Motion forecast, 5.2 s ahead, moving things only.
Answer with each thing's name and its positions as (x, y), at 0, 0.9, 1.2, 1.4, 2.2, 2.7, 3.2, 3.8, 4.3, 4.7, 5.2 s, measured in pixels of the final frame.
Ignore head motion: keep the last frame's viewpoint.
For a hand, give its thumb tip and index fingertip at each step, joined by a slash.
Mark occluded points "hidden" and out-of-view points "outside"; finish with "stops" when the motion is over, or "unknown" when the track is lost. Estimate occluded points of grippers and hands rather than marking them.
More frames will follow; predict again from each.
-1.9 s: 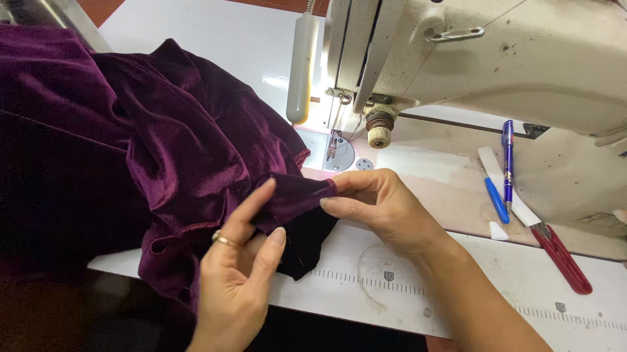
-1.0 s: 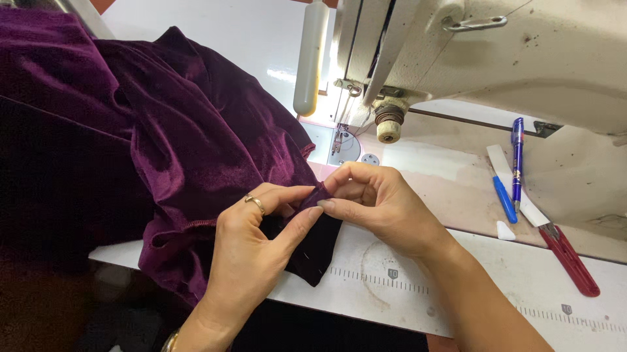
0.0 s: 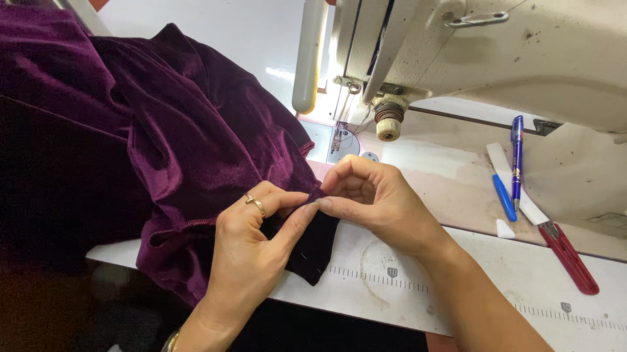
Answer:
purple velvet garment: (167, 156) (167, 155) (103, 140) (86, 148) (134, 198) (355, 299) (375, 349) (243, 327) (271, 301) (306, 303) (317, 312)
left hand: (316, 206)/(313, 203) (320, 209)/(316, 207) (197, 221)/(190, 219) (59, 176)/(56, 175) unknown
right hand: (318, 206)/(325, 192) (320, 203)/(324, 202) (318, 183)/(295, 159) (299, 178)/(275, 135) (222, 135)/(219, 140) unknown

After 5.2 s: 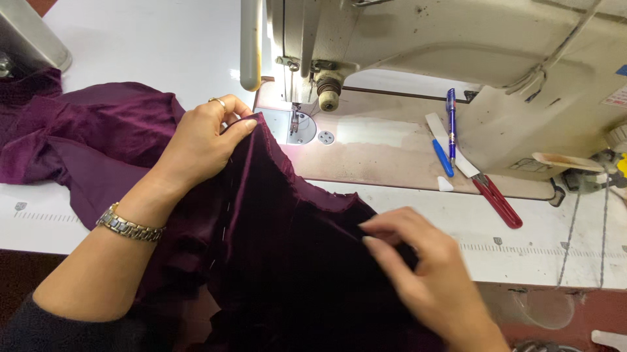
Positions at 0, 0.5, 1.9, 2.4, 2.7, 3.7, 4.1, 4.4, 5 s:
purple velvet garment: (289, 259) (274, 256) (292, 241) (293, 236) (290, 234) (299, 227) (303, 236) (298, 225) (295, 218)
left hand: (253, 123)/(249, 129) (249, 117)/(244, 124) (283, 141)/(284, 138) (266, 142)/(269, 140) (270, 133)/(274, 131) (267, 131)/(267, 141) (282, 144)/(278, 146) stops
right hand: (371, 241)/(364, 228) (285, 199)/(291, 172) (280, 172)/(275, 147) (306, 185)/(307, 156) (293, 169)/(295, 137) (351, 227)/(390, 223) (342, 194)/(354, 201) (318, 156)/(317, 153) (287, 153)/(288, 149)

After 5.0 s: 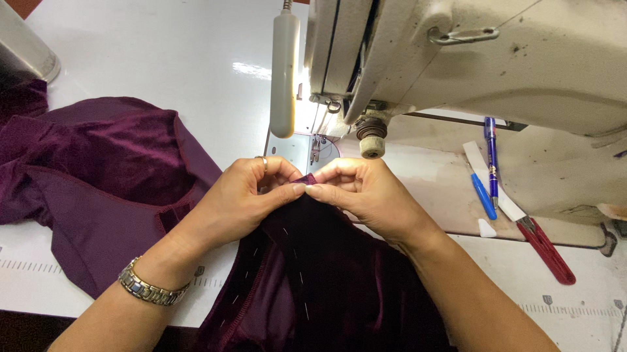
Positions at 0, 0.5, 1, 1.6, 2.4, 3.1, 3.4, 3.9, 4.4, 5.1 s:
purple velvet garment: (318, 279) (322, 281) (318, 283) (324, 292) (324, 300) (327, 296) (332, 302) (341, 304) (343, 304) (336, 301)
left hand: (304, 190)/(303, 190) (301, 204)/(295, 191) (306, 196)/(294, 187) (306, 191)/(295, 192) (238, 245)/(242, 218) (294, 220)/(313, 191) (307, 227)/(311, 194) (309, 229)/(307, 196) (313, 236)/(309, 194) (311, 236)/(309, 194)
right hand: (311, 198)/(310, 190) (317, 198)/(315, 190) (313, 189)/(313, 187) (310, 190)/(317, 192) (308, 188)/(318, 192) (311, 183)/(322, 186) (361, 192)/(362, 198) (394, 275)/(400, 271) (377, 302)/(384, 298) (367, 275)/(380, 249)

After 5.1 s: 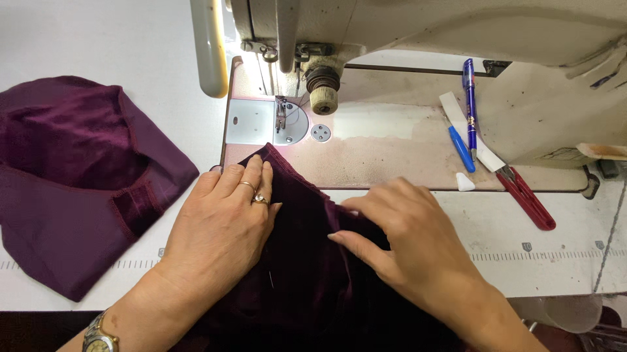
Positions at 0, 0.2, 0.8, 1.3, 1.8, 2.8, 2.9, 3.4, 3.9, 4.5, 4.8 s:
purple velvet garment: (304, 269) (301, 268) (282, 276) (280, 280) (282, 272) (280, 278) (284, 279) (287, 279) (285, 278) (284, 277) (287, 284)
left hand: (277, 207)/(268, 163) (277, 208)/(268, 161) (270, 207)/(266, 162) (271, 205)/(266, 172) (266, 201)/(265, 164) (262, 202)/(265, 163) (265, 204)/(266, 164) (265, 200)/(265, 163) (264, 200)/(266, 163) (260, 177)/(259, 164) (310, 201)/(308, 204)
right hand: (333, 240)/(346, 213) (319, 232)/(339, 218) (270, 249)/(273, 190) (273, 269)/(285, 213) (283, 280)/(297, 224) (286, 258)/(285, 210) (294, 270)/(293, 222) (299, 271)/(302, 223) (294, 269)/(299, 223) (297, 267)/(304, 225) (299, 269)/(305, 226)

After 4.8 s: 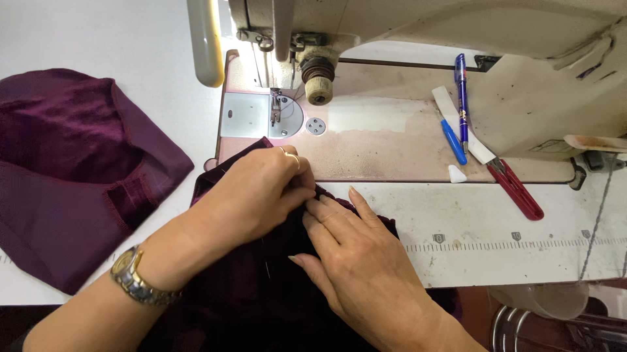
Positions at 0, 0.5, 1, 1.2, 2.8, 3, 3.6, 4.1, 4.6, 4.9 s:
purple velvet garment: (284, 274) (315, 284) (320, 286) (312, 291) outside outside outside outside outside outside
left hand: (306, 192)/(304, 195) (313, 205)/(308, 195) (317, 211)/(280, 175) (311, 212)/(297, 191) unknown
right hand: (296, 258)/(302, 216) (429, 221)/(413, 210) (403, 271)/(404, 253) (392, 277)/(403, 264) outside outside/(506, 326) outside/(397, 336) outside/(406, 351) (389, 333)/(408, 319) (404, 321)/(418, 316)

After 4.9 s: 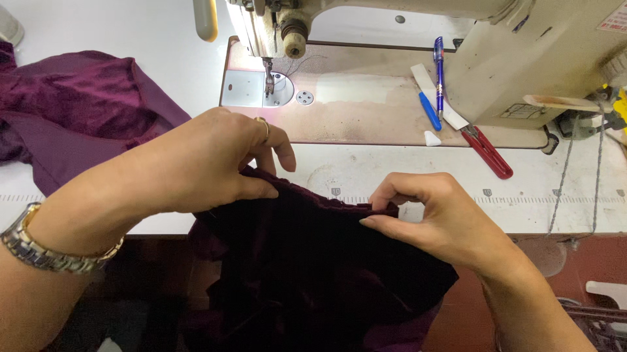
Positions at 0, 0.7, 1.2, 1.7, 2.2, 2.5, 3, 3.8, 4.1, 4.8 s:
purple velvet garment: (313, 274) (319, 280) (319, 275) (317, 274) (320, 274) (320, 275) (322, 276) (320, 270) (320, 270) (330, 274)
left hand: (273, 197)/(288, 174) (275, 198)/(279, 193) (278, 201)/(287, 193) (269, 203)/(278, 200) (280, 194)/(287, 189) (282, 196)/(292, 187) (279, 194)/(285, 177) (280, 194)/(281, 174) (289, 193)/(296, 157) (322, 209)/(315, 209)
right hand: (366, 223)/(378, 219) (379, 221)/(370, 197) (370, 206)/(367, 201) (379, 218)/(370, 206) (379, 198)/(359, 177) (327, 195)/(314, 176) (285, 203)/(308, 199) (317, 205)/(324, 207) (313, 205)/(321, 207) (322, 205)/(330, 207)

